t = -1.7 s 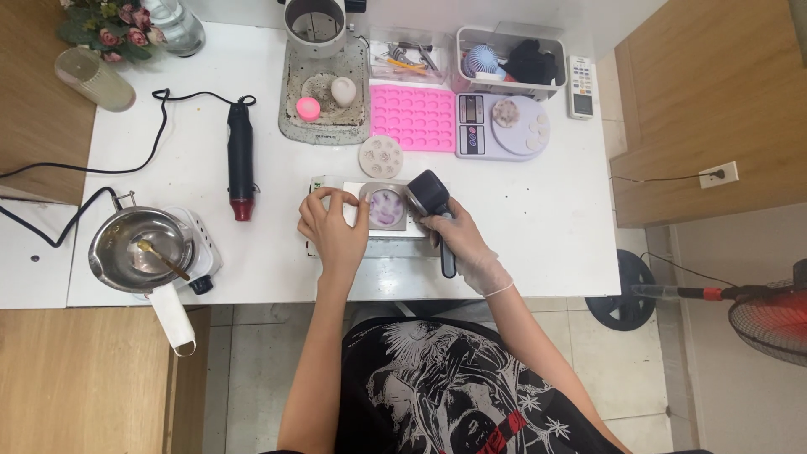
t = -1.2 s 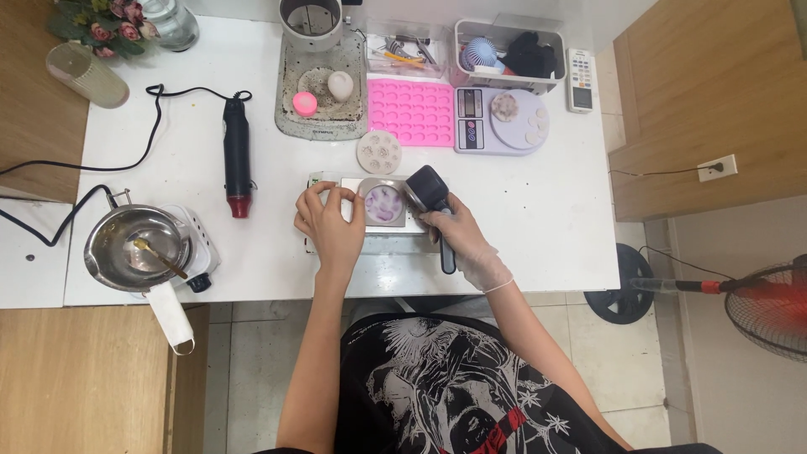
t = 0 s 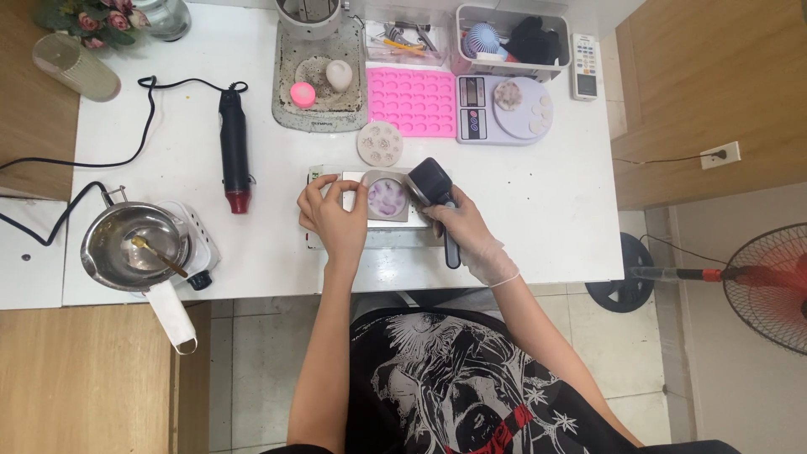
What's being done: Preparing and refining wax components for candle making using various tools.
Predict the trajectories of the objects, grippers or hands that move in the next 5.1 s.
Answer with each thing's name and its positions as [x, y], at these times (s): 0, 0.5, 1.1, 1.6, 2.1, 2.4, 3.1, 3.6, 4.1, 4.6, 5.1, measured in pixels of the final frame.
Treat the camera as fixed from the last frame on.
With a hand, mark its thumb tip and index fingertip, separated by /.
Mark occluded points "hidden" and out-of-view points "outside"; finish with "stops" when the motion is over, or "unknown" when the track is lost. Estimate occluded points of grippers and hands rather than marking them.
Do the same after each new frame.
black handheld mini fan: [436, 197] [438, 195] [437, 196] [438, 194] [438, 194] [438, 194] [433, 198] [433, 205] [439, 217] [435, 222] [441, 226]
square grey mold with purple wax: [386, 197] [385, 195] [386, 197] [387, 196] [387, 196] [387, 196] [387, 197] [391, 204] [397, 216] [396, 225] [402, 225]
left hand: [366, 185]/[359, 192] [360, 192]/[356, 193] [365, 194]/[359, 197] [354, 193]/[353, 195] [363, 197]/[359, 196] [361, 199]/[358, 196] [415, 221]/[374, 166] [424, 221]/[379, 170] [420, 243]/[388, 180] [414, 247]/[383, 189] [418, 245]/[392, 190]
right hand: [429, 211]/[427, 192] [429, 210]/[428, 191] [429, 211]/[426, 194] [430, 210]/[428, 191] [429, 210]/[428, 191] [430, 210]/[428, 191] [425, 212]/[423, 197] [429, 217]/[425, 203] [433, 230]/[432, 208] [426, 233]/[430, 217] [434, 240]/[442, 221]

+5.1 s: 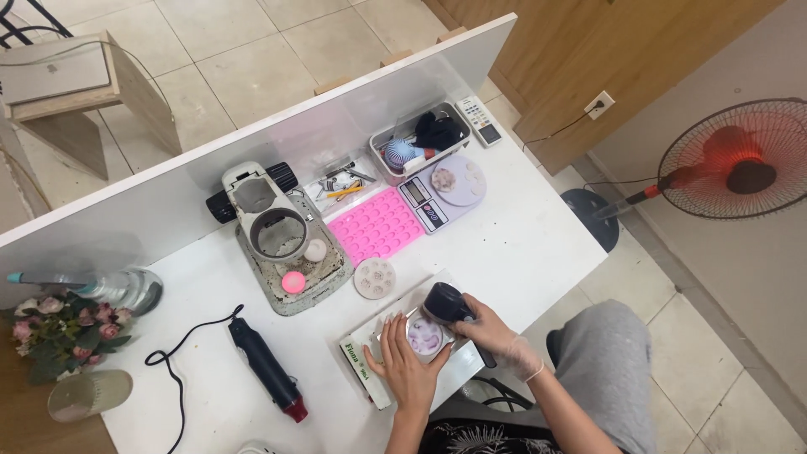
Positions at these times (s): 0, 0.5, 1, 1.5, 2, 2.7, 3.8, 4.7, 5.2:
black handheld mini fan: [453, 311] [451, 312] [454, 314] [451, 315] [447, 309] [443, 306] [448, 301] [428, 318] [425, 308]
left hand: [450, 345]/[402, 318] [451, 344]/[402, 318] [452, 343]/[403, 318] [451, 344]/[402, 320] [448, 342]/[400, 317] [441, 335]/[394, 314] [451, 336]/[389, 322] [477, 395]/[486, 395] unknown
right hand: [456, 328]/[449, 305] [454, 328]/[449, 305] [452, 328]/[451, 309] [451, 329]/[451, 310] [450, 323]/[446, 303] [447, 324]/[435, 308] [450, 318]/[438, 305] [443, 332]/[441, 311] [437, 325]/[433, 306]

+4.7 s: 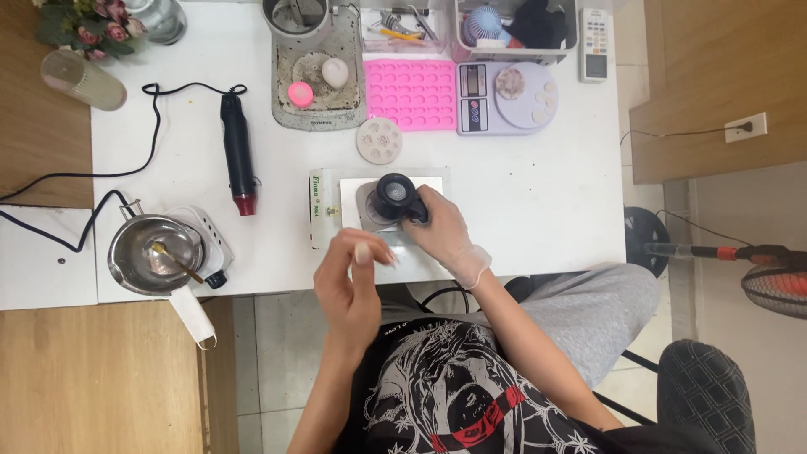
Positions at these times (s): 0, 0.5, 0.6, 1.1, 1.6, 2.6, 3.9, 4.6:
black handheld mini fan: [398, 199] [402, 190] [400, 188] [395, 187] [392, 182] [393, 185] [402, 201] [400, 204]
right hand: [404, 221]/[414, 202] [403, 212]/[411, 194] [404, 212]/[413, 195] [400, 212]/[410, 191] [397, 207]/[407, 186] [397, 208]/[407, 190] [409, 223]/[418, 201] [410, 226]/[419, 206]

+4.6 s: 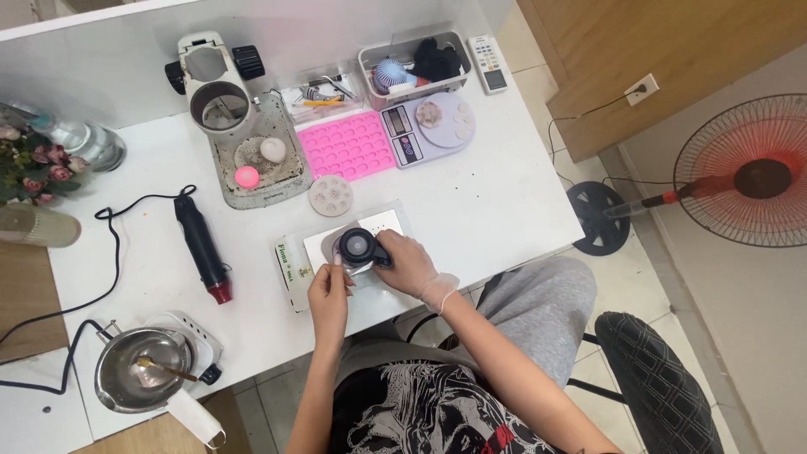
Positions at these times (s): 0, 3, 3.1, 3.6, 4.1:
left hand: [336, 259]/[348, 280] [327, 263]/[326, 265] [329, 264]/[329, 265] [322, 278]/[334, 284] [317, 283]/[325, 290]

